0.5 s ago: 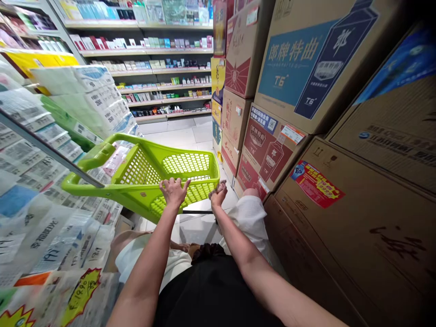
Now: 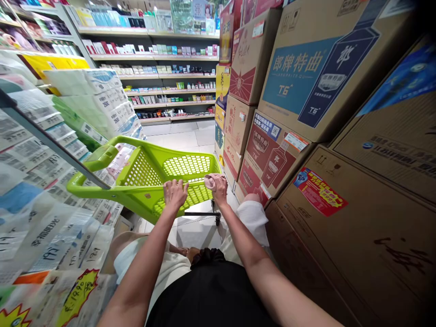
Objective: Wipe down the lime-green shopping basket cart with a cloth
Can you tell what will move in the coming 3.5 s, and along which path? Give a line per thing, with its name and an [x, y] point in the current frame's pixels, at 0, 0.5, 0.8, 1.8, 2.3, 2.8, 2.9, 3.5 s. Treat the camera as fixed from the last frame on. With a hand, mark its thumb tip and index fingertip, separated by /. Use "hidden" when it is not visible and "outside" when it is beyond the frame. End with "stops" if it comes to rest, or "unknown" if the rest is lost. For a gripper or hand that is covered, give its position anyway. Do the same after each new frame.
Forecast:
lime-green shopping basket cart: [159, 180] [158, 180] [159, 178] [166, 180] stops
pale pink cloth: [211, 183] [209, 180] [208, 178] [174, 188] [156, 189] [160, 187] [167, 189] [199, 180]
left hand: [186, 183]/[181, 185] [179, 184]/[177, 189] [178, 184]/[176, 187] [127, 184]/[110, 180] [130, 184]/[117, 180] [134, 184]/[123, 177] [134, 184]/[123, 178] [163, 180]/[161, 185]

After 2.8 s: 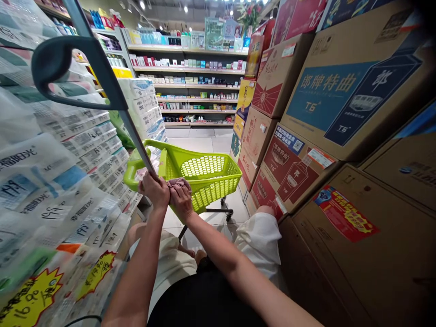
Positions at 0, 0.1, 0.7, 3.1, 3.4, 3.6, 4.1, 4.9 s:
lime-green shopping basket cart: [189, 179] [188, 179] [188, 178] [197, 177] [197, 174] stops
pale pink cloth: [180, 185] [185, 188] [214, 185] [221, 191] [216, 180] [217, 193] [219, 190] [221, 185]
left hand: [160, 179]/[151, 172] [160, 179]/[152, 172] [184, 179]/[182, 184] [196, 180]/[191, 185] [199, 179]/[197, 182] [182, 177]/[179, 172] [181, 177]/[175, 186] [192, 178]/[185, 189]
right hand: [172, 195]/[169, 190] [182, 194]/[177, 189] [214, 187]/[210, 183] [216, 194]/[219, 186] [213, 189]/[218, 178] [215, 194]/[219, 186] unknown

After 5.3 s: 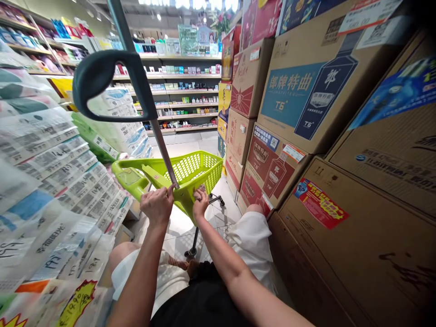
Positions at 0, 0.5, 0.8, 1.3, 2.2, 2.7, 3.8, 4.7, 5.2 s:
lime-green shopping basket cart: [176, 180] [168, 177] [165, 177] [165, 178] [161, 183] [162, 182] [167, 183] [175, 178] [178, 179]
pale pink cloth: [200, 192] [190, 186] [193, 208] [189, 203] [166, 172] [177, 165] [184, 187] [196, 187] [200, 156]
left hand: [173, 184]/[168, 195] [169, 185]/[167, 193] [168, 183]/[166, 193] [169, 183]/[168, 192] [141, 183]/[152, 190] [153, 183]/[161, 189] [143, 179]/[150, 176] [164, 177]/[166, 173] [146, 178]/[152, 183]
right hand: [197, 196]/[196, 187] [189, 197]/[188, 185] [188, 211]/[190, 199] [184, 205]/[188, 192] [175, 158]/[164, 162] [171, 166]/[170, 161] [186, 197]/[178, 202] [185, 197]/[178, 193] [201, 162]/[195, 155]

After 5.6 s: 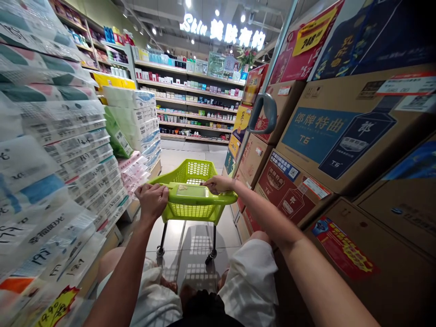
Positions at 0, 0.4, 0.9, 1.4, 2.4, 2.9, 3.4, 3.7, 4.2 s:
lime-green shopping basket cart: [193, 191] [191, 192] [197, 193] [204, 194] [209, 189] [203, 193] [203, 192] [198, 191] [194, 194]
pale pink cloth: [209, 177] [195, 181] [211, 185] [231, 187] [239, 187] [236, 191] [232, 197] [230, 200] [238, 194]
left hand: [166, 188]/[168, 196] [165, 189]/[167, 198] [178, 189]/[178, 197] [190, 191]/[186, 200] [213, 196]/[209, 204] [192, 194]/[200, 200] [197, 201]/[203, 200] [204, 201]/[208, 197] [202, 198]/[202, 195]

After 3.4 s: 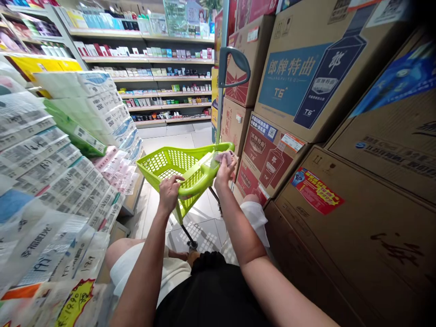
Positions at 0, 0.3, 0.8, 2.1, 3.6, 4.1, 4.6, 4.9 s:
lime-green shopping basket cart: [181, 174] [176, 174] [175, 179] [173, 180] [180, 184] stops
pale pink cloth: [211, 172] [209, 176] [217, 168] [209, 181] hidden hidden [219, 184] [223, 165]
left hand: [177, 184]/[184, 182] [184, 183]/[189, 177] [183, 180]/[184, 177] [178, 179]/[180, 184] [191, 181]/[189, 190] [194, 180]/[193, 188] [195, 180]/[194, 187] [175, 184]/[173, 193]

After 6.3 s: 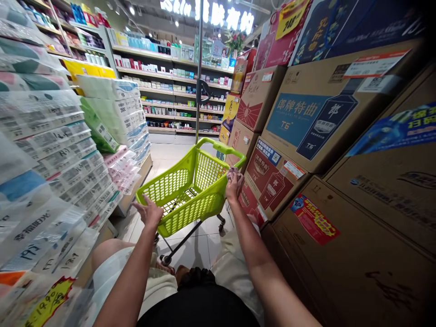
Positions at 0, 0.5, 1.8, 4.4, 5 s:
pale pink cloth: [234, 175] [231, 177] [193, 204] [219, 197] [212, 188]
left hand: [160, 208]/[143, 195] [155, 213]/[149, 192] [164, 212]/[155, 194] [164, 212]/[162, 200] [173, 205]/[174, 200]
right hand: [232, 178]/[232, 172] [226, 181]/[224, 175] [188, 211]/[187, 205] [213, 193]/[216, 186] [208, 194]/[211, 185]

